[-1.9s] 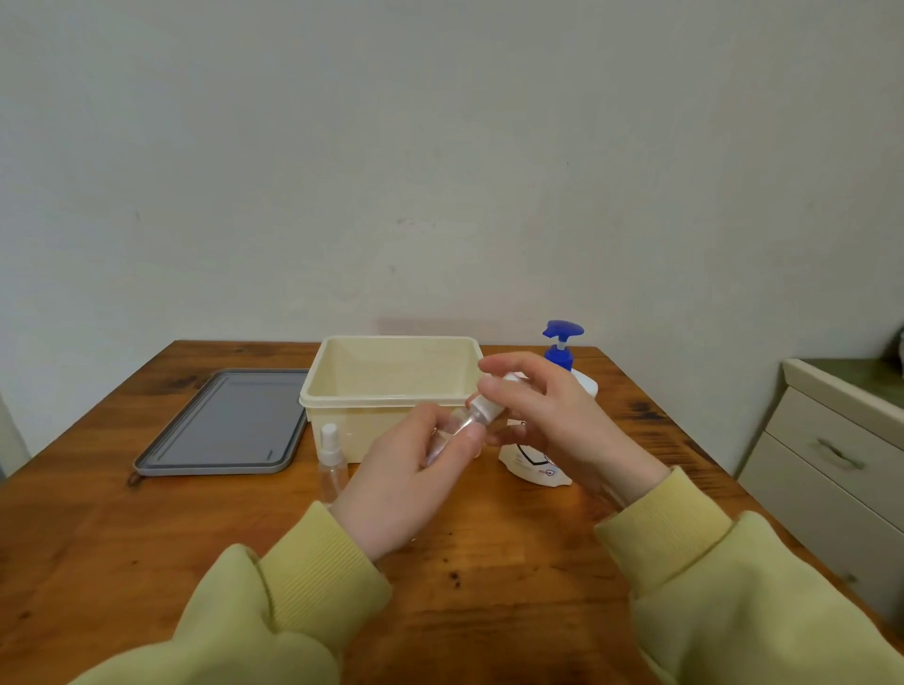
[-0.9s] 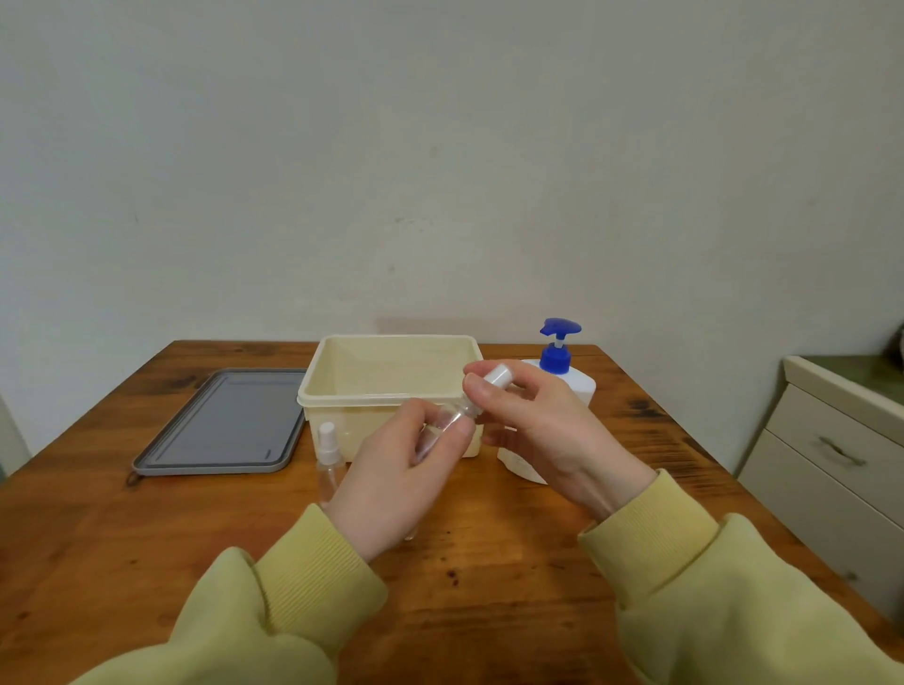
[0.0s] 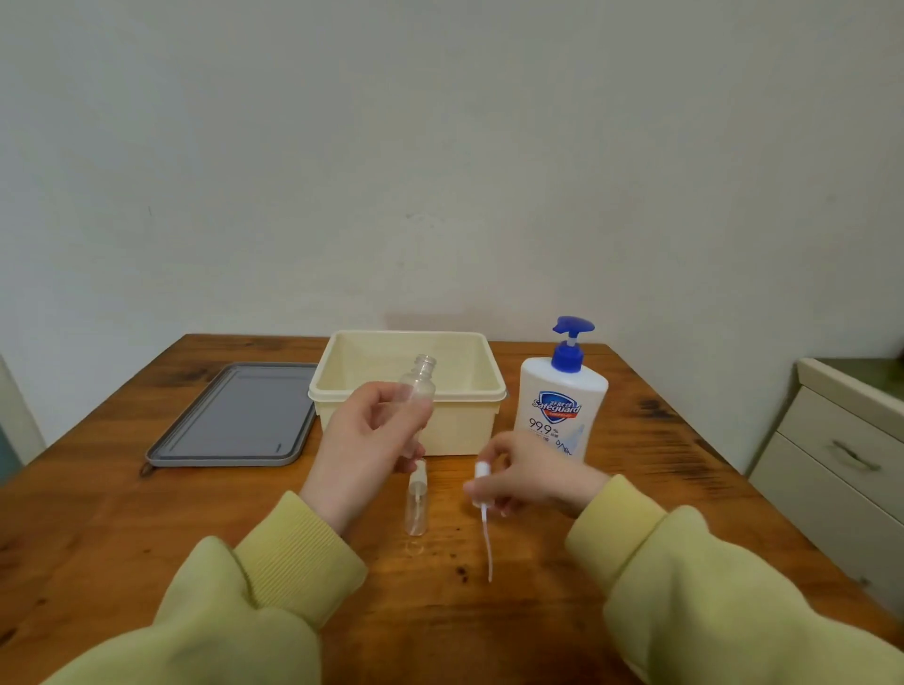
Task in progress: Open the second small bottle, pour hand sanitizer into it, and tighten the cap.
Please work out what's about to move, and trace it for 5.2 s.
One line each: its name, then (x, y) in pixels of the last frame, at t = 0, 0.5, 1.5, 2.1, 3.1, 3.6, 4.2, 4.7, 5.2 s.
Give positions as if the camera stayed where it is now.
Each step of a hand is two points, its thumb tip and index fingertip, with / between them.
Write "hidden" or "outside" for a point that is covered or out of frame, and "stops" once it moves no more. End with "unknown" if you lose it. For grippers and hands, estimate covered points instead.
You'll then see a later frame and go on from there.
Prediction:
small clear plastic bottle: (414, 394) (430, 407) (538, 359) (542, 353) (537, 364) (539, 358) (538, 362) (538, 355) (534, 364)
white spray cap with tube: (482, 483) (483, 507) stops
left hand: (430, 392)/(426, 389) (450, 410)/(433, 390) (556, 367)/(532, 347) (555, 350)/(536, 336) (553, 359)/(533, 351) stops
right hand: (462, 491)/(474, 469) (457, 502)/(480, 487) (541, 278)/(537, 287) (527, 304)/(521, 311) (537, 326)/(525, 333) (535, 318)/(528, 320) (537, 326)/(530, 331) (536, 316)/(529, 332) (534, 315)/(529, 330)

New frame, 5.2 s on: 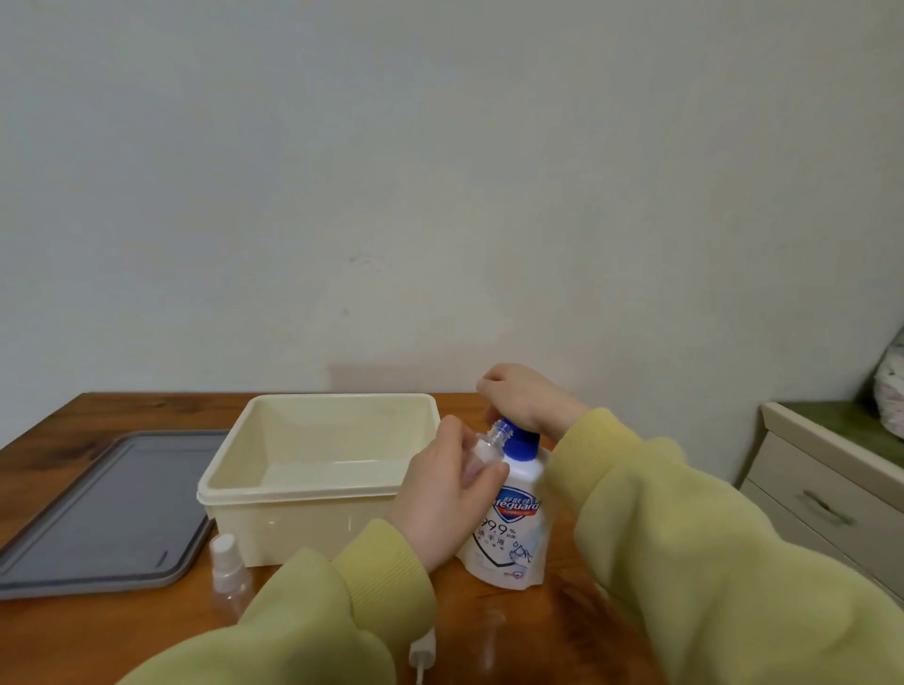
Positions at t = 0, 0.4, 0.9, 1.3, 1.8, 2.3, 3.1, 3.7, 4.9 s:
right hand: (485, 382)/(481, 396) (485, 374)/(481, 389) (481, 370)/(483, 392) (485, 373)/(484, 397) (481, 380)/(481, 403) (478, 366)/(482, 393) (475, 362)/(480, 392) (477, 372)/(481, 399) (474, 362)/(479, 390)

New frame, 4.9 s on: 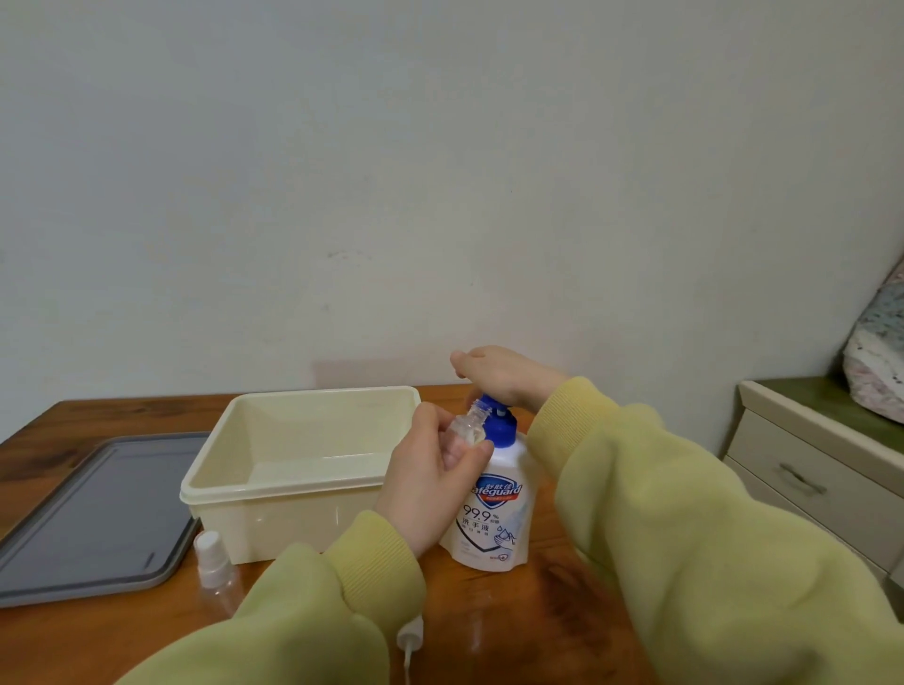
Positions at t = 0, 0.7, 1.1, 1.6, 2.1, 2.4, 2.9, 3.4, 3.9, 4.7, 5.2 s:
small clear plastic bottle: (463, 434) (463, 436) (462, 442) (426, 465) (359, 531) (334, 540) (333, 542) (335, 559) (329, 558) stops
white spray cap with tube: (410, 634) (410, 634) (410, 634) (410, 634) (410, 634) (410, 634) (412, 619) (399, 385) (352, 436) (333, 483) (323, 487)
left hand: (488, 432)/(465, 421) (490, 433)/(469, 419) (492, 448)/(473, 430) (460, 469)/(437, 437) (401, 541)/(371, 498) (373, 551)/(344, 508) (370, 551)/(343, 504) (368, 568)/(348, 525) (366, 565)/(349, 523) (366, 554)/(355, 505) (358, 556)/(347, 513)
right hand: (454, 352)/(461, 379) (449, 344)/(454, 380) (459, 335)/(458, 374) (508, 311)/(496, 323) (461, 382)/(457, 404) (389, 581)/(425, 594) (390, 619)/(420, 615) (390, 369)/(387, 390) (338, 426)/(337, 438) (307, 494)/(316, 457) (312, 500)/(308, 432)

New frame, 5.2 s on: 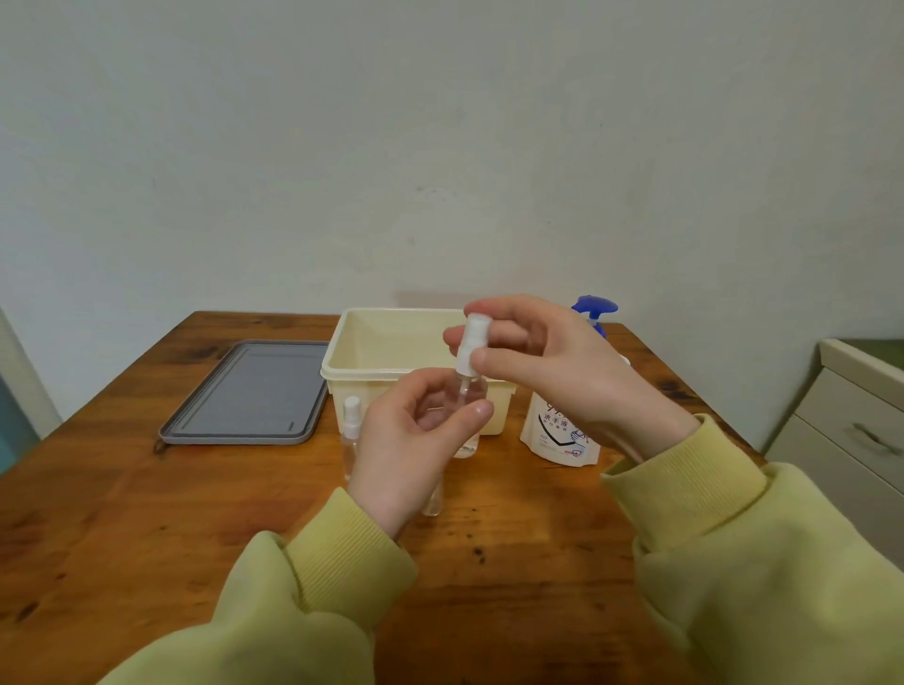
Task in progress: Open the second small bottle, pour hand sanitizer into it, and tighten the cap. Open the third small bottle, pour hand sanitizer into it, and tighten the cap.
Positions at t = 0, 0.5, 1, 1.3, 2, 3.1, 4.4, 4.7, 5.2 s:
small clear plastic bottle: (465, 405) (468, 410) (480, 416) (471, 407) (428, 425) (317, 456) stops
white spray cap with tube: (472, 345) (479, 348) (486, 348) (482, 346) (432, 370) (314, 416) stops
slim clear plastic bottle: (434, 500) (434, 500) (434, 500) (434, 500) (434, 500) (431, 493) (453, 443) (452, 439) (439, 438)
white spray cap with tube: hidden hidden hidden hidden hidden (434, 456) (492, 399) (489, 395) (471, 394)
left hand: (491, 403)/(481, 373) (497, 408)/(484, 373) (515, 412)/(503, 374) (502, 406)/(500, 369) (451, 425)/(443, 390) (330, 454)/(316, 421) (494, 445)/(472, 416) (488, 439)/(487, 422) (476, 441)/(458, 424)
right hand: (461, 355)/(454, 309) (453, 365)/(462, 333) (460, 365)/(454, 324) (462, 363)/(457, 334) (450, 345)/(452, 325) (417, 452)/(454, 456) (444, 401)/(458, 426) (445, 395)/(460, 414) (447, 395)/(449, 364)

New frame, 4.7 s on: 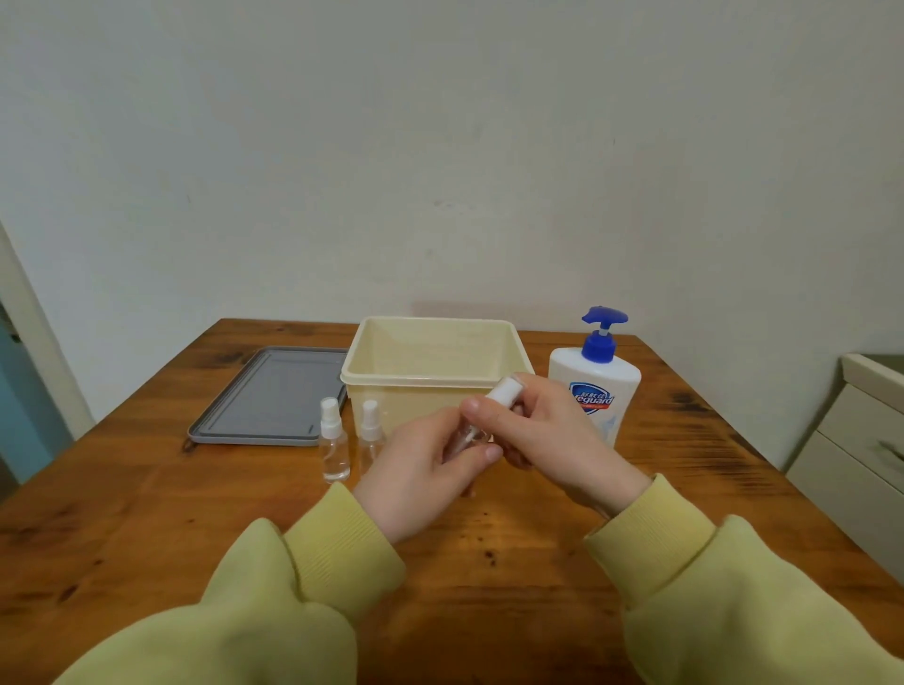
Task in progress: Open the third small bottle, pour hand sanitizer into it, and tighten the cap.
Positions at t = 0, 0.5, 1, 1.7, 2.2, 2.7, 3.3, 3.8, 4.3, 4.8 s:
slim clear plastic bottle: (465, 439) (453, 439) (452, 438) (452, 425) (406, 407) (415, 407) (416, 414) (464, 405) (563, 349) (577, 329)
white spray cap with tube: (500, 398) (483, 398) (486, 398) (481, 379) (503, 427) (487, 477) (487, 483) (488, 485) hidden hidden
left hand: (498, 441)/(499, 426) (487, 444)/(470, 427) (483, 444)/(467, 430) (468, 429)/(467, 434) (427, 414)/(415, 413) (434, 414)/(424, 416) (431, 421)/(422, 420) (485, 416)/(464, 402) (572, 361)/(553, 354) (590, 341)/(569, 334)
right hand: (459, 399)/(472, 417) (460, 398)/(463, 369) (458, 403)/(460, 384) (474, 394)/(461, 347) (486, 426)/(494, 408) (470, 479)/(482, 465) (464, 475)/(488, 468) (511, 435)/(519, 442) (596, 334)/(604, 350) (594, 246)/(596, 260)

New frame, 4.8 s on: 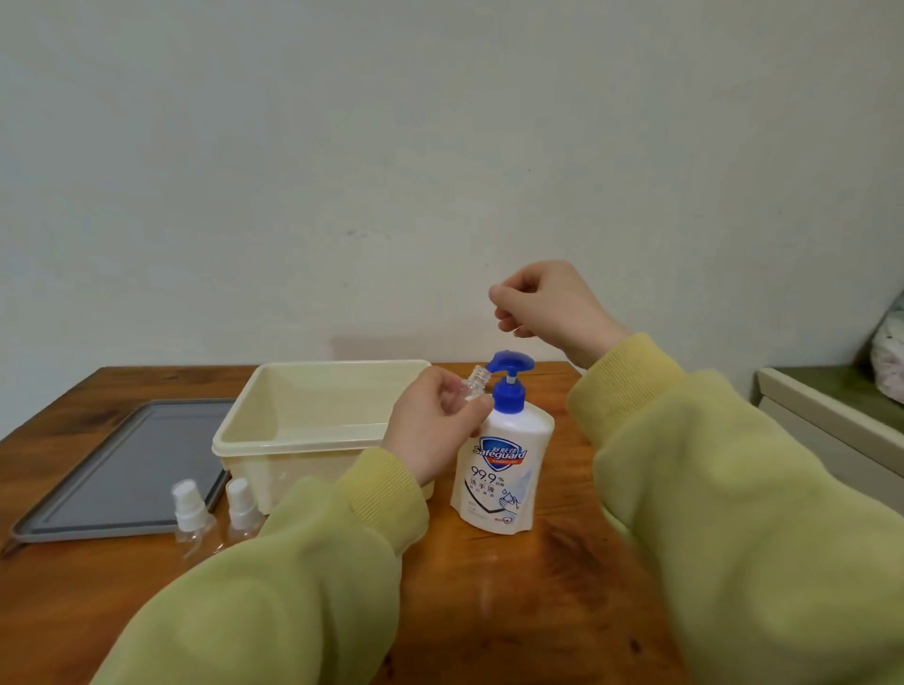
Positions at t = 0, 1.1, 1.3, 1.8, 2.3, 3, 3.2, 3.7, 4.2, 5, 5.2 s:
slim clear plastic bottle: (473, 386) (478, 386) (475, 397) (477, 397) (480, 386) (474, 400) (477, 387) (473, 400) (474, 401) (471, 406) (473, 395)
right hand: (495, 287)/(496, 303) (480, 333)/(473, 356) (482, 343)/(475, 367) (485, 350)/(476, 369) (484, 339)/(477, 358) (482, 353)/(473, 375) (483, 341)/(475, 363) (483, 345)/(480, 362) (483, 351)/(475, 372) (482, 352)/(476, 372) (480, 343)/(473, 364)

